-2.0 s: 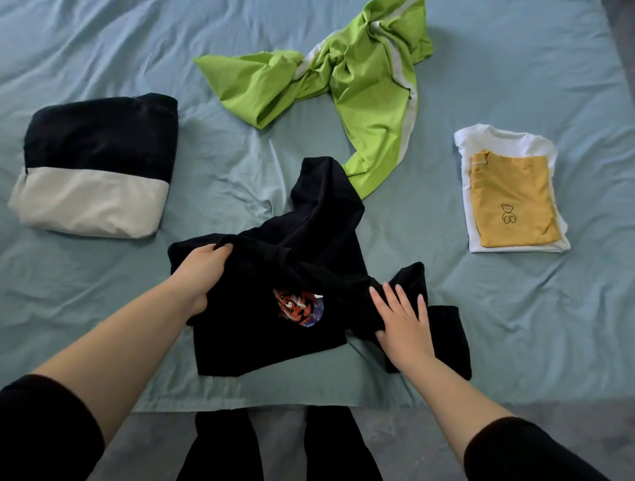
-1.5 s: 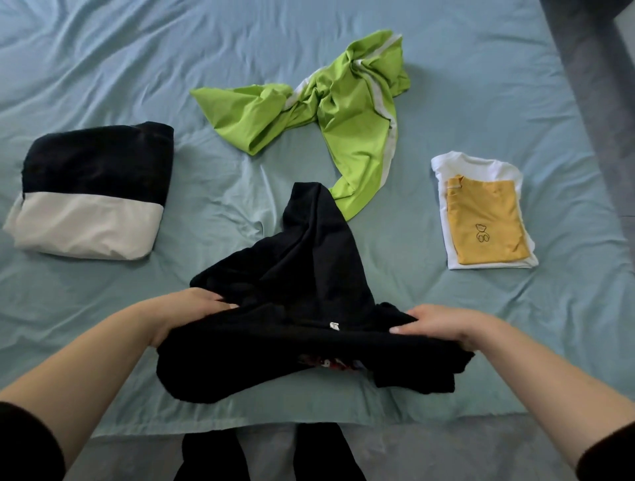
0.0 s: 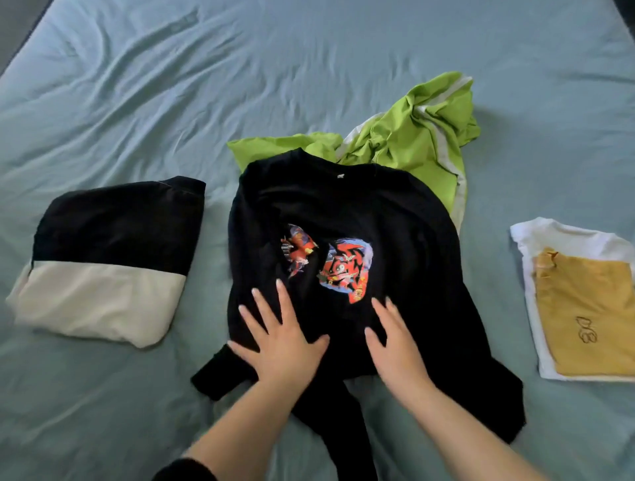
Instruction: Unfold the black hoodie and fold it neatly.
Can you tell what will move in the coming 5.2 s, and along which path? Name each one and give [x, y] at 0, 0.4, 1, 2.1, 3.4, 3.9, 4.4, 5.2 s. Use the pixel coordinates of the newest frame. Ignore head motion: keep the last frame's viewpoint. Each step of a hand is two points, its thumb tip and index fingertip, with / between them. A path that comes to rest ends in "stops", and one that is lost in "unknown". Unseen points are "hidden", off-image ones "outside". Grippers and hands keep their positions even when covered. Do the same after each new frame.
black sweatshirt with colorful print: [332, 293] [332, 297] [259, 315] [308, 307] [321, 343] [310, 348] [326, 329] [333, 345]
left hand: [327, 333]/[275, 279] [246, 380]/[262, 335] [8, 313]/[20, 275] [257, 375]/[258, 390] outside outside/[146, 468] outside [276, 420]/[286, 419]
right hand: [366, 329]/[371, 299] [282, 424]/[296, 399] [7, 340]/outside [315, 357]/[316, 358] [204, 370]/[226, 373] [213, 382]/[214, 391] [393, 405]/[388, 396] [362, 361]/[365, 375]

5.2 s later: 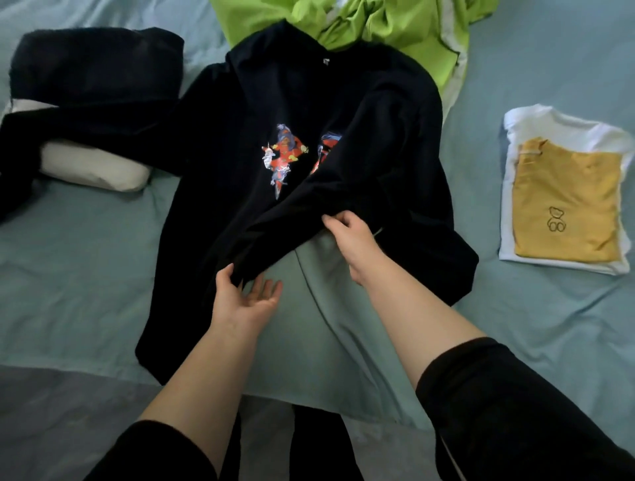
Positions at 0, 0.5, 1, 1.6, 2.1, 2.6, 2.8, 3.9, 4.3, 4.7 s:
black sweatshirt with colorful print: [298, 198] [292, 200] [294, 203] [285, 208] [290, 209] [292, 215] [299, 220] [318, 239] [306, 238] [301, 238]
left hand: [239, 257]/[251, 264] [228, 248]/[266, 266] [265, 288]/[274, 280] [277, 293]/[276, 295] [287, 312]/[295, 311] [334, 372]/[332, 364] [334, 383]/[331, 375] [431, 400]/[430, 415] [433, 366]/[369, 297] [425, 366]/[366, 299]
right hand: [323, 214]/[325, 227] [362, 266]/[368, 269] [323, 281]/[313, 278] [321, 265]/[290, 273] [342, 275]/[330, 270] [403, 357]/[402, 341] [432, 350]/[427, 340] [447, 380]/[454, 380] [462, 291]/[454, 301] [488, 256]/[491, 247]

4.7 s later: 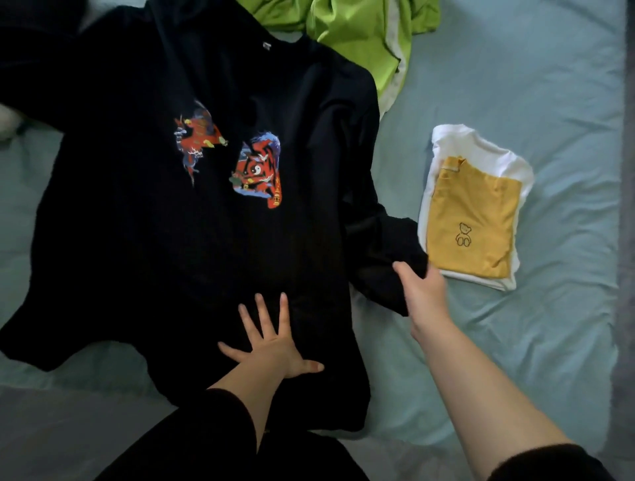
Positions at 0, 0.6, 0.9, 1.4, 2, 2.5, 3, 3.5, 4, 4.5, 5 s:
black sweatshirt with colorful print: [208, 223] [237, 229] [247, 224] [253, 221] [250, 225] [237, 224] [233, 220] [235, 220] [231, 214] [230, 221] [238, 234]
left hand: [326, 368]/[276, 296] [388, 304]/[351, 250] [376, 305]/[356, 250] [373, 301]/[356, 246] [370, 299]/[356, 246] [364, 293]/[361, 250] [327, 301]/[320, 269] [326, 300]/[321, 273] [335, 353]/[336, 303] [329, 399]/[332, 345] [293, 427]/[304, 376]
right hand: [395, 263]/[400, 254] [544, 197]/[550, 191] [486, 217]/[505, 184] [469, 147]/[466, 150] [409, 181]/[424, 155] [385, 239]/[380, 237] [392, 214]/[387, 215] [371, 262]/[369, 273] [373, 331]/[377, 350] [354, 388]/[360, 382] [318, 404]/[339, 368]

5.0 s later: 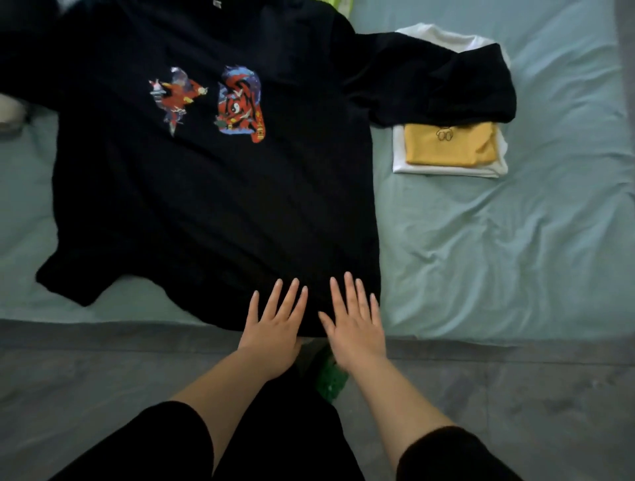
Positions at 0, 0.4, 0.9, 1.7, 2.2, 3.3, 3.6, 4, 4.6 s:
black sweatshirt with colorful print: [213, 159] [202, 160] [194, 166] [161, 174] [186, 176] [167, 170] [158, 156] [184, 159] [164, 152]
left hand: [303, 331]/[304, 285] [225, 297]/[222, 259] [84, 263]/[77, 267] [22, 302]/[71, 298] [184, 320]/[195, 315] [49, 309]/[45, 304] [40, 278]/[45, 287] [38, 232]/[40, 233] [3, 162]/[3, 160]
right hand: [321, 307]/[336, 273] [269, 311]/[280, 276] [163, 272]/[160, 247] [136, 325]/[146, 276] [226, 267]/[231, 246] [99, 337]/[105, 296] [103, 244]/[110, 209] [78, 247]/[79, 212] [57, 155]/[83, 125]

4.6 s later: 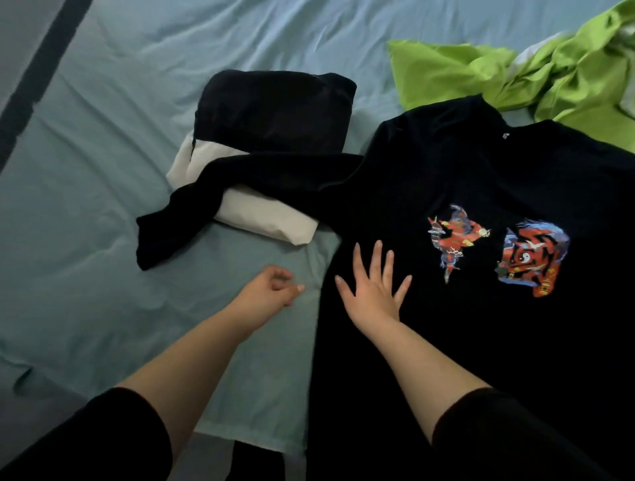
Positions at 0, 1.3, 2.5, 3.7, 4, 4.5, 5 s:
black sweatshirt with colorful print: [481, 312] [443, 298] [389, 288] [490, 314] [474, 306] [487, 303] [491, 307]
left hand: [302, 284]/[294, 278] [126, 269]/[112, 217] outside [423, 247]/[431, 205] [421, 250]/[435, 212] [478, 263]/[471, 220] [429, 276]/[423, 232]
right hand: [337, 275]/[359, 243] [332, 275]/[357, 244] [218, 214]/[206, 262] [608, 224]/[597, 219] [582, 258]/[575, 254] outside [506, 211]/[522, 182]

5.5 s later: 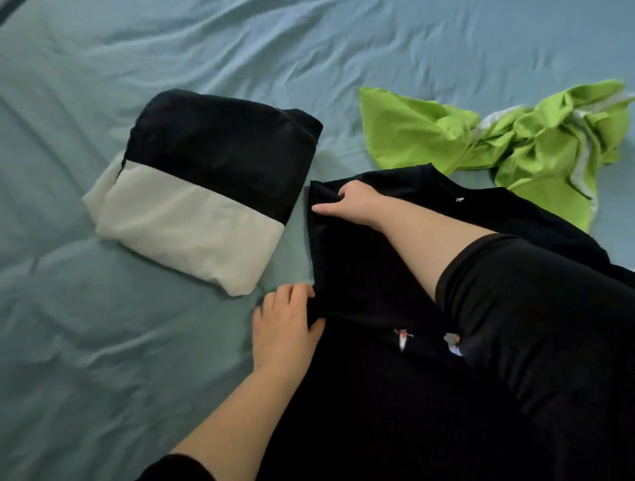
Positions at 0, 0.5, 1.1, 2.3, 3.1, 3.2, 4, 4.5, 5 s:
black sweatshirt with colorful print: [432, 377] [422, 370] [434, 372] [423, 388] [482, 403] [497, 407] [569, 435] [550, 430] [458, 391]
left hand: [322, 317]/[312, 296] [296, 308]/[300, 301] [363, 266]/[348, 224] [460, 444]/[433, 344] [625, 429]/[590, 372] [611, 427]/[582, 371] outside outside/[621, 327] [419, 287]/[408, 284]
right hand: [313, 209]/[338, 215] [320, 174]/[321, 180] [413, 269]/[425, 241] [488, 429]/[520, 382] outside outside outside outside [622, 341]/[582, 332]

